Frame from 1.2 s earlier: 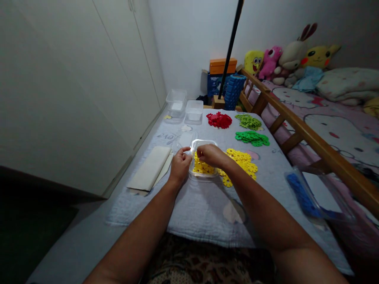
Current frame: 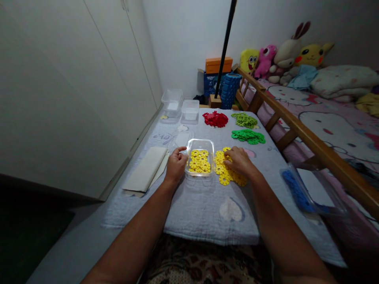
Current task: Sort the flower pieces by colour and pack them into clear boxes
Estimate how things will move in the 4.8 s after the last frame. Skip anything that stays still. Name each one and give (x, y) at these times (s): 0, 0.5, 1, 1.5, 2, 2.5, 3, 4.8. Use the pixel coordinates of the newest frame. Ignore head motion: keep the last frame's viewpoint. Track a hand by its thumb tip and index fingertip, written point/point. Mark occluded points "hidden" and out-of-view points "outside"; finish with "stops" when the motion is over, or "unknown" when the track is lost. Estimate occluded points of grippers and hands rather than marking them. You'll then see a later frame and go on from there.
yellow flower piece: hidden (226, 151) (202, 153) hidden hidden hidden hidden hidden
yellow flower piece: hidden hidden hidden hidden hidden (228, 160) (203, 151) hidden
right hand: (226, 161)/(224, 156) (227, 152)/(227, 154) (205, 151)/(202, 151) (212, 147)/(209, 147) (231, 165)/(228, 160) (231, 161)/(230, 162) (206, 147)/(204, 149) (236, 157)/(237, 158)

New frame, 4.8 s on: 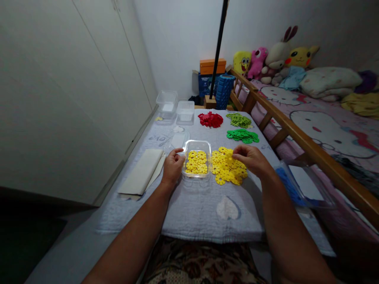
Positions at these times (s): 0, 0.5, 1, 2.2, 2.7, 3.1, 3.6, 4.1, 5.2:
yellow flower piece: (230, 153) (195, 153) hidden hidden hidden hidden hidden hidden hidden
yellow flower piece: hidden hidden hidden (210, 152) (198, 168) hidden hidden hidden hidden
yellow flower piece: hidden hidden hidden hidden hidden hidden (231, 160) (223, 150) hidden
right hand: (231, 156)/(232, 157) (196, 150)/(194, 149) (225, 148)/(225, 147) (213, 150)/(212, 150) (200, 167)/(198, 169) (228, 148)/(224, 148) (232, 163)/(232, 160) (224, 152)/(228, 153) (228, 152)/(226, 152)

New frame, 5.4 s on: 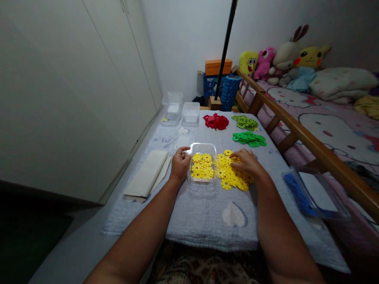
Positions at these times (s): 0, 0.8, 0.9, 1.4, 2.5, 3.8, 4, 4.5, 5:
yellow flower piece: (230, 162) (213, 157) (207, 160) (207, 162) hidden hidden hidden hidden hidden
yellow flower piece: hidden hidden hidden hidden hidden hidden (227, 152) (211, 150) (198, 157)
right hand: (232, 163)/(230, 158) (218, 156)/(218, 156) (211, 160)/(211, 161) (211, 160)/(209, 163) (227, 160)/(226, 159) (229, 149)/(228, 146) (228, 154)/(228, 151) (215, 149)/(212, 149) (201, 156)/(198, 156)

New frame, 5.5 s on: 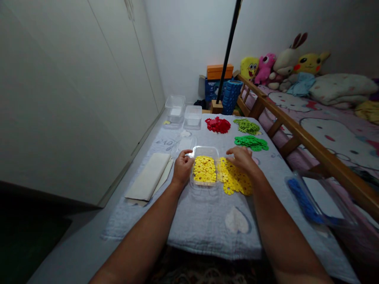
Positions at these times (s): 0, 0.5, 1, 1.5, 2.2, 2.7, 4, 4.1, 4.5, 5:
yellow flower piece: hidden (224, 158) (208, 166) hidden hidden hidden hidden hidden hidden hidden
yellow flower piece: hidden hidden hidden hidden (223, 165) (204, 169) hidden hidden hidden hidden
yellow flower piece: hidden hidden hidden hidden hidden hidden (223, 170) (223, 170) (226, 159) (209, 159)
right hand: (228, 157)/(227, 155) (227, 156)/(226, 157) (211, 165)/(209, 167) (224, 157)/(220, 158) (227, 164)/(226, 164) (208, 169)/(205, 169) (227, 168)/(223, 169) (227, 169)/(223, 169) (228, 159)/(229, 158) (212, 157)/(208, 159)

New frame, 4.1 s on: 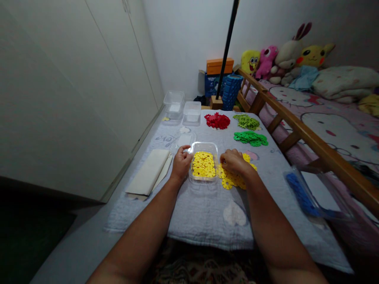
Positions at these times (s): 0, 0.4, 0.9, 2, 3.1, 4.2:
yellow flower piece: (221, 166) (224, 155) (208, 155) hidden hidden hidden
yellow flower piece: hidden hidden hidden (221, 171) (201, 153) hidden
right hand: (226, 164)/(222, 165) (227, 154)/(228, 154) (210, 153)/(207, 154) (223, 174)/(222, 169) (205, 148)/(202, 148) (232, 155)/(232, 156)

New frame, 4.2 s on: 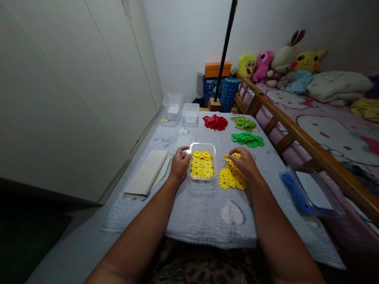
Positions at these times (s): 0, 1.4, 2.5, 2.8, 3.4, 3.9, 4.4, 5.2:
yellow flower piece: hidden hidden (227, 158) (204, 155) hidden hidden hidden hidden
yellow flower piece: hidden hidden hidden hidden hidden (221, 171) (207, 167) hidden
right hand: (229, 156)/(229, 156) (229, 172)/(225, 170) (229, 159)/(229, 159) (209, 155)/(207, 154) (225, 163)/(222, 161) (225, 170)/(224, 170) (210, 166)/(208, 166) (227, 183)/(222, 178)

